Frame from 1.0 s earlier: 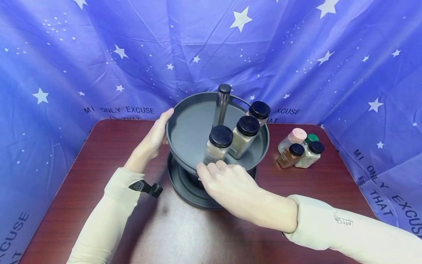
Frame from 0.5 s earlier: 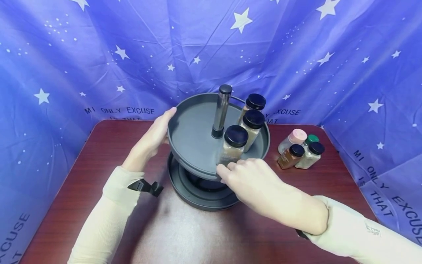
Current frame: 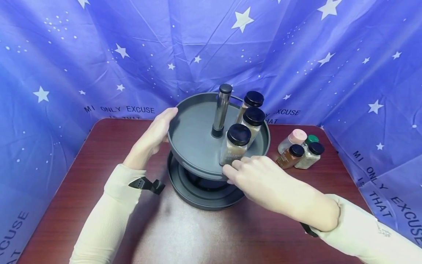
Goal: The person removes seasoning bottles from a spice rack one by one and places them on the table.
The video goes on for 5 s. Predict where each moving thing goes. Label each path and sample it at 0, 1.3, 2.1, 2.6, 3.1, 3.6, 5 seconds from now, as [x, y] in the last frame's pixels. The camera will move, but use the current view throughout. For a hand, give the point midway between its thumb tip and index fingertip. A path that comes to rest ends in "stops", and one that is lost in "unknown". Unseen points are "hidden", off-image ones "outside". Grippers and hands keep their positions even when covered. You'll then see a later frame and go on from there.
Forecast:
right hand: [237, 180] [270, 147] [270, 112] [262, 109] [255, 109] [249, 111] [257, 110]

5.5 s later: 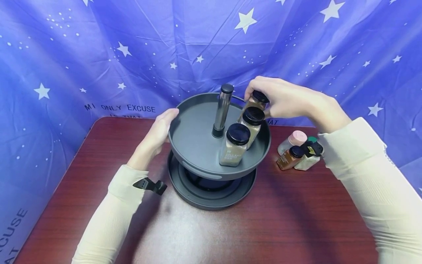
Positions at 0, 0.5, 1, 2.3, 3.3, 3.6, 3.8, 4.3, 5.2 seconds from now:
black-lidded jar of brown spice: [255, 104] [266, 102] [276, 99] [292, 108] [296, 129] [296, 138] [296, 141] [300, 152] [299, 167]
right hand: [263, 106] [269, 106] [280, 100] [297, 106] [304, 128] [305, 135] [306, 139] [311, 150] [307, 167]

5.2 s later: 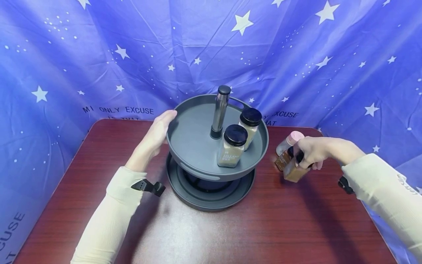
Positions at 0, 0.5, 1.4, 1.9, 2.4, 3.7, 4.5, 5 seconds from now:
black-lidded jar of brown spice: [297, 167] [293, 172] [288, 174] [288, 174] [288, 174] [293, 173] stops
right hand: [305, 167] [305, 172] [299, 175] [299, 174] [301, 172] [294, 118] [274, 118] [258, 124]

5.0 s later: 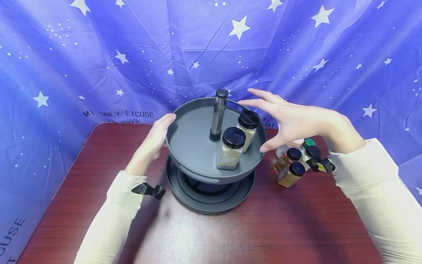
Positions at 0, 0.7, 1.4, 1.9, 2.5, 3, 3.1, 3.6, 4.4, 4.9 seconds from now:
black-lidded jar of beige spice: [247, 130] [247, 130] [246, 133] [246, 133] [250, 135] [253, 137] [254, 137] [258, 136] [268, 126] [277, 122]
right hand: [255, 126] [243, 133] [247, 134] [247, 133] [252, 133] [257, 134] [258, 134] [262, 133] [271, 122] [281, 118]

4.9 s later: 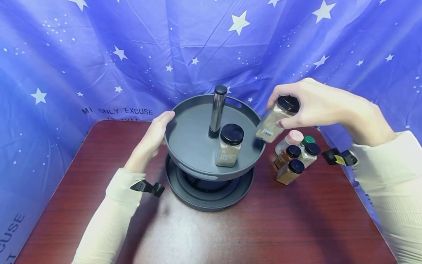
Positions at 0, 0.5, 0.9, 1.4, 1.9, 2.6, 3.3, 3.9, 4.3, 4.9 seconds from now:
black-lidded jar of beige spice: [276, 120] [285, 119] [289, 117] [300, 118] [310, 123] [319, 133] [323, 143] [321, 151] [320, 154] [318, 158]
right hand: [281, 116] [289, 115] [294, 114] [302, 114] [314, 117] [323, 129] [326, 139] [323, 148] [322, 151] [324, 156]

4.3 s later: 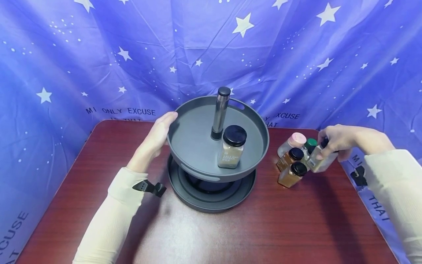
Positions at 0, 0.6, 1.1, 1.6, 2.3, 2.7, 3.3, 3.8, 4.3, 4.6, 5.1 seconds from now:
black-lidded jar of beige spice: [323, 156] [321, 161] [317, 164] [314, 166] [309, 171] [308, 172] stops
right hand: [325, 153] [327, 159] [325, 160] [322, 164] [315, 169] stops

